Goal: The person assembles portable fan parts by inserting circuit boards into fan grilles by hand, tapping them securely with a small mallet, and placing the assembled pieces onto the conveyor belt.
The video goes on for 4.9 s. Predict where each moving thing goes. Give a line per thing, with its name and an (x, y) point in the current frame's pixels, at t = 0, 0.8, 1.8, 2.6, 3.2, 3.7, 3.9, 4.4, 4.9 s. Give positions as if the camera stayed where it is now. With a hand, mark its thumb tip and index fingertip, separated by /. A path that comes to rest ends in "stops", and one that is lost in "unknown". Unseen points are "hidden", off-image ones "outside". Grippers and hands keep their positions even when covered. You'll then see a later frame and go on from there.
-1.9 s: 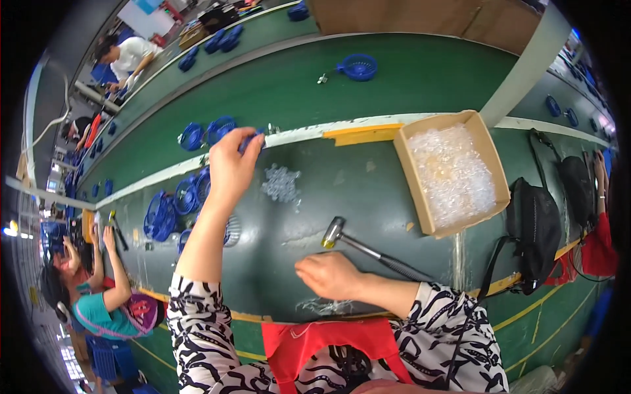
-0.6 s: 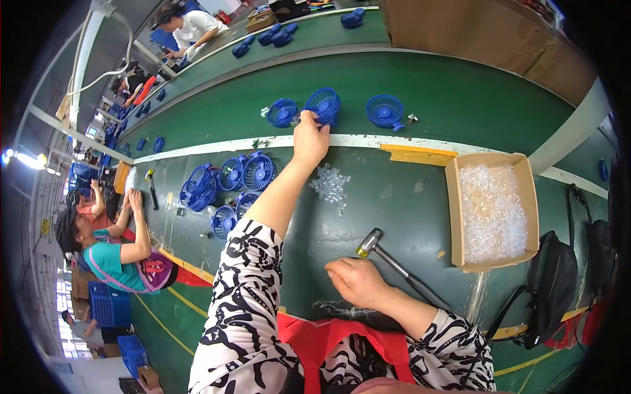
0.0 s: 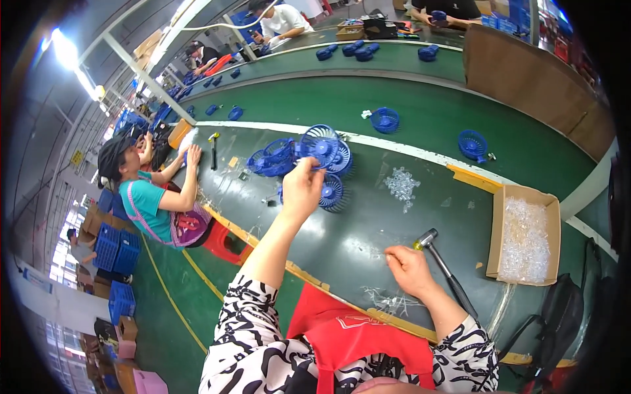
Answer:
small mallet: (446, 270) (446, 270) (446, 270) (446, 270) (446, 270) (446, 270) (445, 265) (405, 263) (405, 270)
blue fan grille: (317, 146) (360, 260) (359, 249) (357, 244) (358, 289) (368, 292) (374, 267) (371, 259) (371, 260)
left hand: (323, 170)/(317, 165) (369, 263)/(368, 254) (362, 276)/(366, 257) (362, 269)/(365, 252) (364, 268)/(367, 269) (387, 265)/(384, 273) (389, 241)/(383, 243) (384, 278)/(364, 232) (383, 277)/(363, 234)
right hand: (388, 258)/(386, 254) (401, 254)/(401, 249) (371, 281)/(372, 281) (370, 276)/(368, 275) (377, 278)/(376, 275) (398, 275)/(400, 270) (438, 267)/(447, 260) (407, 270)/(407, 256) (405, 275)/(404, 251)

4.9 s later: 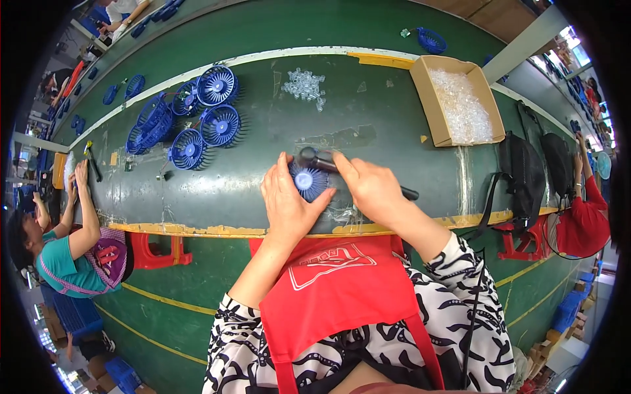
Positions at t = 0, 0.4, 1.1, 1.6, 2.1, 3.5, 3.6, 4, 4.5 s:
small mallet: (350, 172) (385, 154) stops
blue fan grille: (307, 179) (309, 186) (334, 194) (347, 205) (348, 218) (253, 112) (261, 69) outside outside
blue fan grille: (110, 95) (110, 95) (110, 95) (110, 95) (110, 95) (110, 95) (110, 95) (110, 95) (176, 56)
left hand: (327, 192)/(284, 155) (327, 201)/(285, 157) (298, 146)/(293, 136) (308, 177)/(308, 166) (312, 190)/(313, 180) (239, 102)/(241, 104) (259, 65)/(256, 64) (267, 47)/(263, 36) (185, 69)/(172, 61)
right hand: (351, 178)/(339, 153) (355, 157)/(355, 147) (340, 168)/(338, 170) (338, 174)/(331, 177) (332, 184)/(326, 190) (304, 165)/(302, 160) (305, 166)/(301, 161) (307, 168)/(303, 164) (308, 176)/(304, 169)

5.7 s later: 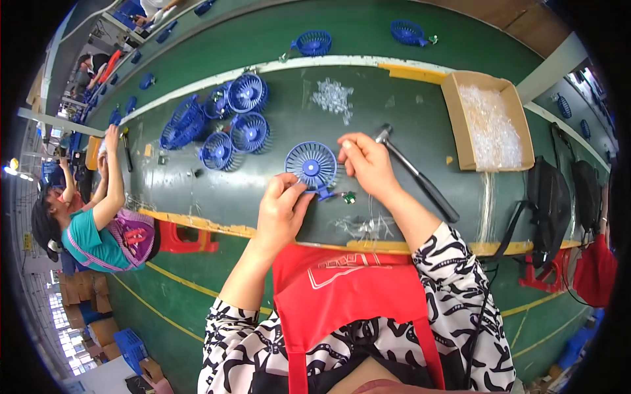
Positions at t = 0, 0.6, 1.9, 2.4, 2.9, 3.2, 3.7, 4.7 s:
small mallet: (413, 171) (413, 171) (413, 171) (413, 171) (402, 172) (372, 182) (369, 181) (418, 167)
blue fan grille: (311, 166) (308, 179) (331, 223) (347, 220) (326, 182) (324, 184) (322, 186) (346, 198)
left hand: (306, 193)/(302, 181) (331, 198)/(324, 178) (329, 192)/(335, 193) (346, 184)/(351, 190) (346, 197)/(312, 157) (349, 199)/(309, 157) (348, 200)/(310, 158) (356, 217)/(338, 169)
right hand: (345, 144)/(337, 143) (343, 195)/(345, 187) (347, 197)/(348, 193) (363, 194)/(363, 192) (401, 179)/(408, 173) (370, 185)/(372, 170) (376, 186)/(373, 170) (364, 177)/(362, 176)

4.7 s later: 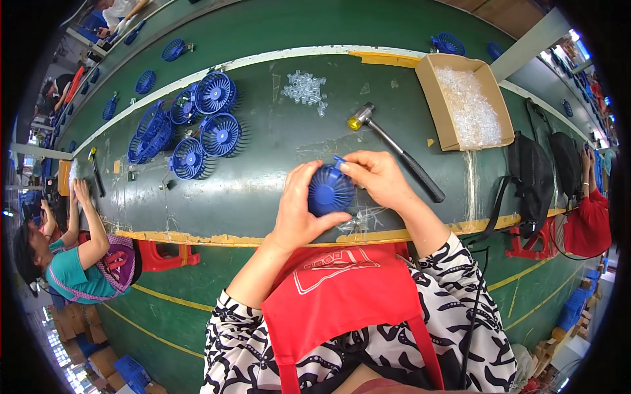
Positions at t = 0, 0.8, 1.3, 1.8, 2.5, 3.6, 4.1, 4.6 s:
blue fan grille: (330, 190) (352, 180) (355, 181) (355, 201) (347, 212) (335, 12) outside outside
blue fan grille: (174, 49) (174, 49) (174, 49) (174, 49) (174, 49) (174, 49) (283, 21) (275, 59)
left hand: (339, 209)/(315, 161) (310, 122)/(311, 118) (304, 136)/(303, 129) (314, 175)/(316, 166) (321, 186)/(324, 176) (313, 32)/(312, 19) (293, 34)/(287, 19) (287, 90)/(288, 66)
right hand: (343, 166)/(340, 166) (351, 164)/(350, 164) (352, 163)/(350, 163) (342, 171)/(336, 176) (332, 179)/(330, 186) (300, 181)/(297, 172) (296, 184)/(292, 175) (301, 167)/(294, 163)

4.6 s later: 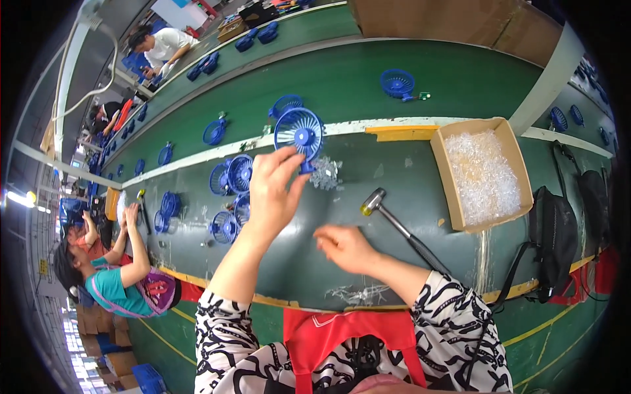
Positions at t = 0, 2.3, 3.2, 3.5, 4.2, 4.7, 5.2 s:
small mallet: (404, 231) (404, 231) (404, 231) (404, 231) (395, 234) (360, 250) (388, 241)
blue fan grille: (299, 134) (294, 249) (308, 302) (323, 303) (315, 263) (309, 272) (304, 275)
left hand: (302, 178)/(300, 158) (317, 259)/(308, 242) (310, 269)/(317, 271) (330, 268)/(334, 272) (339, 260)/(311, 229) (343, 270)/(301, 238) (341, 272)/(301, 239)
right hand: (319, 241)/(314, 237) (327, 263)/(327, 266) (332, 280)/(335, 278) (341, 281)/(345, 280) (395, 238)/(400, 231) (366, 261)/(361, 246) (389, 245)/(390, 235)

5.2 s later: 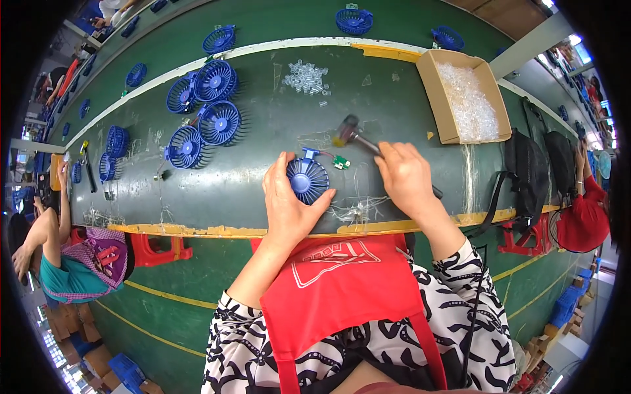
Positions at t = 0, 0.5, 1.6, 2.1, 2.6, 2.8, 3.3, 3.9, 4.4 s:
small mallet: (381, 154) (393, 150) stops
blue fan grille: (305, 180) (306, 183) hidden (311, 176) (311, 177) (312, 181) (305, 183) (295, 174) (289, 175)
blue fan grille: (354, 21) (354, 21) (415, 29) (344, 12) (178, 98) hidden hidden hidden hidden
blue fan grille: (136, 75) (136, 75) (136, 75) (136, 75) (136, 75) (136, 75) (231, 23) hidden hidden
left hand: (327, 193)/(283, 152) (330, 200)/(281, 158) (408, 47)/(405, 36) (339, 35)/(331, 34) (176, 100)/(168, 102) (193, 64)/(186, 63) (204, 57)/(196, 55) (174, 83)/(160, 89) (267, 112)/(264, 99)
right hand: (382, 159)/(382, 148) (327, 163)/(326, 161) (321, 172)/(321, 170) (319, 157)/(328, 158) (323, 159)/(325, 153) (322, 164)/(324, 158) (309, 172)/(316, 168) (292, 154)/(300, 154) (291, 153)/(300, 151)

